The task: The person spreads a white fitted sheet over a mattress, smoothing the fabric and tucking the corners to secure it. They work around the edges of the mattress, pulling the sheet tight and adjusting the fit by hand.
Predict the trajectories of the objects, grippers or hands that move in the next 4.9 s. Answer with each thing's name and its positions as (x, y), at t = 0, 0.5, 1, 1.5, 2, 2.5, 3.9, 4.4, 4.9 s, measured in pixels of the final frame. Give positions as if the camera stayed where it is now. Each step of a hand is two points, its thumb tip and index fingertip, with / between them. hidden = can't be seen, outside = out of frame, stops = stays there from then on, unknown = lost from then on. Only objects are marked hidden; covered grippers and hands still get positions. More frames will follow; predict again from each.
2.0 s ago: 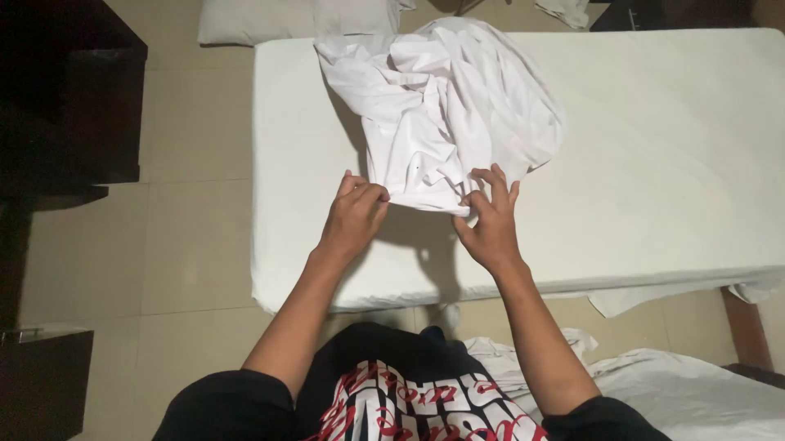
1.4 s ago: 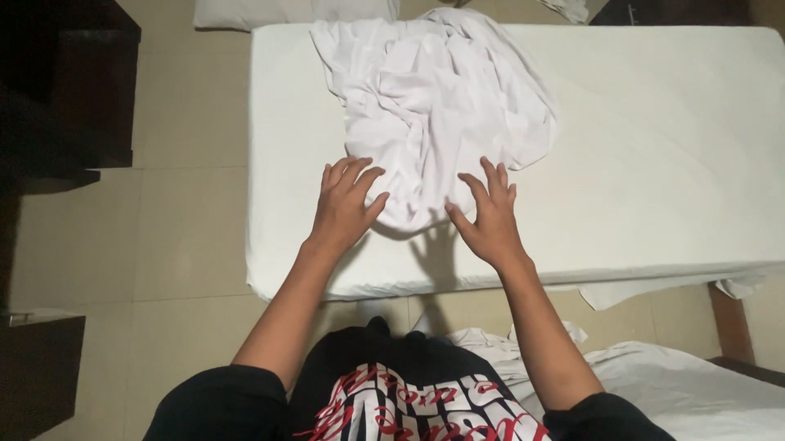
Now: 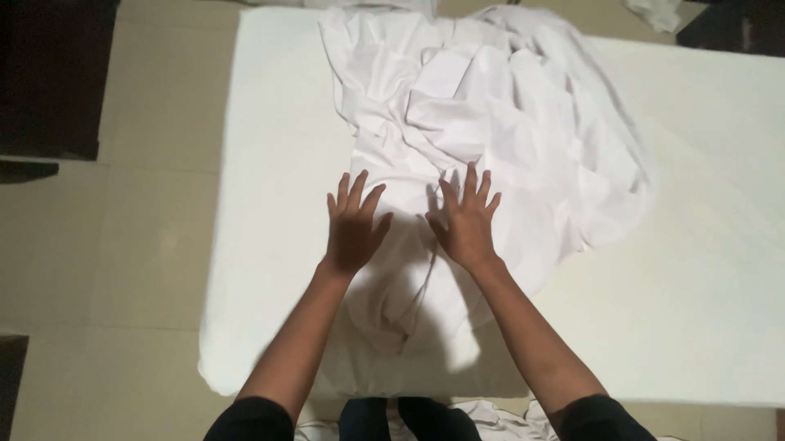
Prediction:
white bed sheet: (481, 149) (494, 145) (496, 170) (492, 182) (515, 223) (557, 275) (689, 395) (690, 384) (660, 340)
left hand: (389, 219)/(380, 186) (384, 214)/(379, 204) (401, 238)/(403, 206) (372, 240)/(381, 227) (392, 256)/(399, 243) (402, 266)/(402, 258) (440, 327)/(466, 298) (402, 308)/(427, 302) (396, 320)/(432, 287)
right hand: (428, 222)/(442, 181) (432, 209)/(437, 202) (415, 235)/(413, 230) (433, 223)/(461, 207) (426, 232)/(418, 218) (510, 266)/(512, 251) (463, 358)/(454, 357) (442, 351)/(484, 292) (493, 319)/(498, 308)

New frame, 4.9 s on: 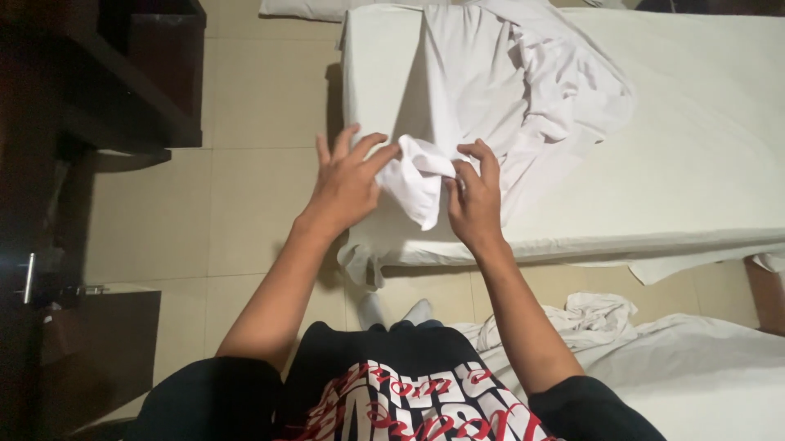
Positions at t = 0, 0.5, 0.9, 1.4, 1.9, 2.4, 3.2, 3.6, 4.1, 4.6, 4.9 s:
white bed sheet: (509, 96) (499, 94) (509, 108) (523, 122) (519, 114) (532, 129) (593, 144) (584, 135) (569, 133) (569, 142) (583, 155)
left hand: (372, 182)/(396, 151) (380, 174)/(386, 163) (365, 159)/(367, 150) (353, 155)/(353, 149) (395, 206)/(393, 163) (399, 198)/(400, 190) (391, 190)/(392, 182) (391, 198)/(391, 189) (399, 192)/(401, 185) (396, 203)/(396, 197) (436, 199)/(434, 173)
right hand: (449, 181)/(450, 168) (428, 188)/(433, 163) (406, 213)/(421, 184) (424, 203)/(429, 202) (438, 206)/(435, 195) (439, 225)/(448, 213) (505, 222)/(510, 220) (507, 231)/(508, 224) (515, 236)/(517, 232) (523, 235)/(524, 219) (542, 231)/(560, 203)

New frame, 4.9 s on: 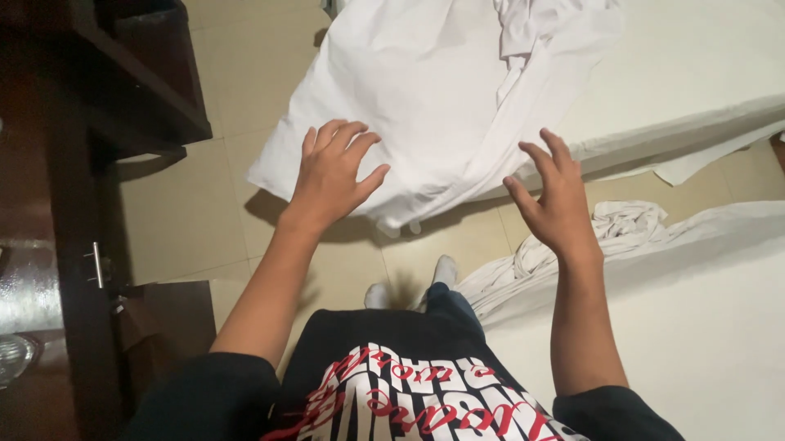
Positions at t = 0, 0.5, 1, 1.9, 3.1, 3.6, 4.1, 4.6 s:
white bed sheet: (442, 96) (442, 96) (442, 96) (442, 96) (442, 96) (442, 96) (442, 96) (228, 67)
left hand: (383, 171)/(375, 142) (418, 172)/(412, 135) (447, 177)/(445, 137) (492, 163)/(495, 110) (301, 109)/(271, 59) (253, 101)/(221, 59) (308, 121)/(283, 83) (310, 114)/(311, 110)
right hand: (507, 181)/(522, 147) (528, 186)/(549, 148) (548, 192)/(572, 154) (588, 192)/(624, 146) (395, 87)/(408, 19) (300, 85)/(306, 20) (320, 105)/(318, 51) (334, 112)/(341, 106)

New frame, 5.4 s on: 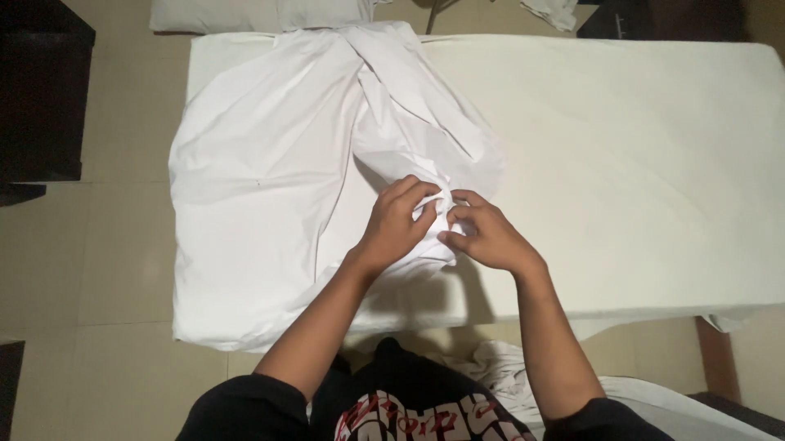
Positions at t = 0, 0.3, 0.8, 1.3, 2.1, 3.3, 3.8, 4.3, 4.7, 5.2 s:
white bed sheet: (331, 165) (351, 174) (368, 168) (368, 166) (336, 168) (298, 171) (291, 171) (285, 178) (286, 184) (292, 192)
left hand: (433, 205)/(437, 192) (476, 245)/(485, 232) (484, 252)/(483, 214) (476, 254)/(476, 229) (449, 281)/(446, 266) (352, 328)/(329, 306) (347, 333)/(336, 326) (347, 335)/(341, 336) (358, 332)/(348, 328) (366, 329)/(359, 328)
right hand: (443, 238)/(454, 232) (482, 234)/(493, 187) (542, 231)/(544, 219) (543, 226)/(556, 223) (474, 248)/(459, 230) (430, 253)/(427, 241) (435, 238)/(422, 234) (435, 223)/(414, 217) (441, 219)/(431, 217) (452, 212)/(439, 217)

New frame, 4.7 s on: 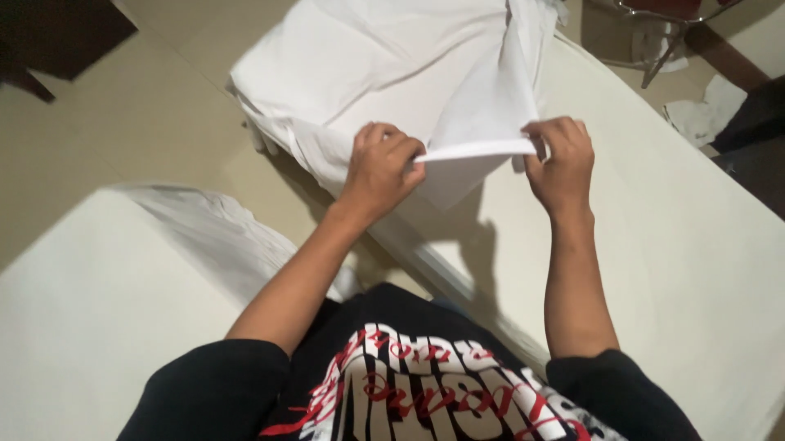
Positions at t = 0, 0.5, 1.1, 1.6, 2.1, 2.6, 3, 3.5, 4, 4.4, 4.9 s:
white bed sheet: (405, 80) (410, 90) (419, 92) (411, 96) (395, 81) (392, 70) (396, 72) (424, 72) (435, 80) (410, 79) (382, 72)
left hand: (419, 164)/(417, 153) (427, 165)/(423, 160) (425, 173)/(423, 169) (440, 184)/(435, 151) (480, 178)/(476, 154) (476, 159)/(475, 151) (476, 169)/(475, 161) (530, 194)/(529, 189) (524, 199)/(524, 195) (524, 198)/(526, 187) (486, 197)/(488, 182)
right hand: (529, 144)/(527, 133) (544, 140)/(535, 134) (548, 147)/(537, 145) (531, 148)/(518, 138) (505, 159)/(493, 148) (500, 157)/(493, 143) (556, 151)/(548, 141) (625, 200)/(619, 189) (607, 215)/(603, 202) (552, 197)/(552, 185) (525, 176)/(519, 164)

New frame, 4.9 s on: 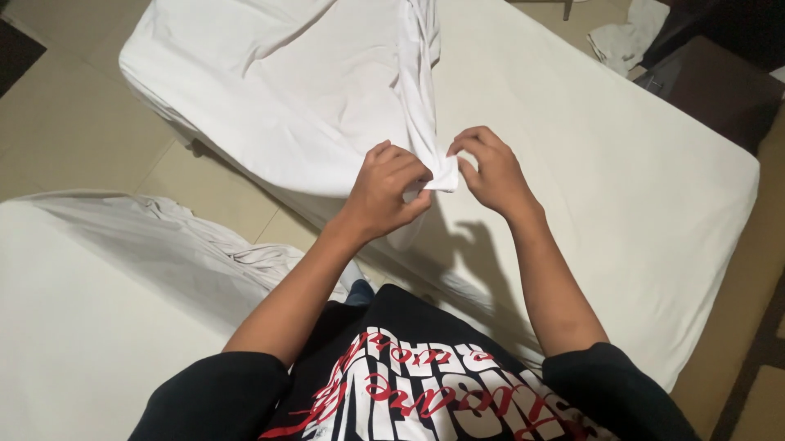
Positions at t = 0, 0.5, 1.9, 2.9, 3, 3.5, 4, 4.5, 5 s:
white bed sheet: (300, 92) (303, 91) (339, 101) (400, 114) (394, 112) (348, 107) (350, 111) (367, 114) (391, 111)
left hand: (426, 193)/(424, 180) (436, 213)/(437, 205) (489, 178)/(489, 173) (545, 224)/(557, 217) (525, 208)/(537, 201) (492, 196)/(498, 184) (490, 190)/(499, 179) (520, 193)/(525, 186) (567, 227)/(574, 221)
right hand: (459, 163)/(451, 153) (450, 158)/(455, 142) (487, 194)/(490, 185) (575, 258)/(581, 258) (573, 256)/(578, 256) (516, 228)/(536, 205) (509, 202)/(513, 198) (548, 224)/(553, 226) (572, 254)/(579, 254)

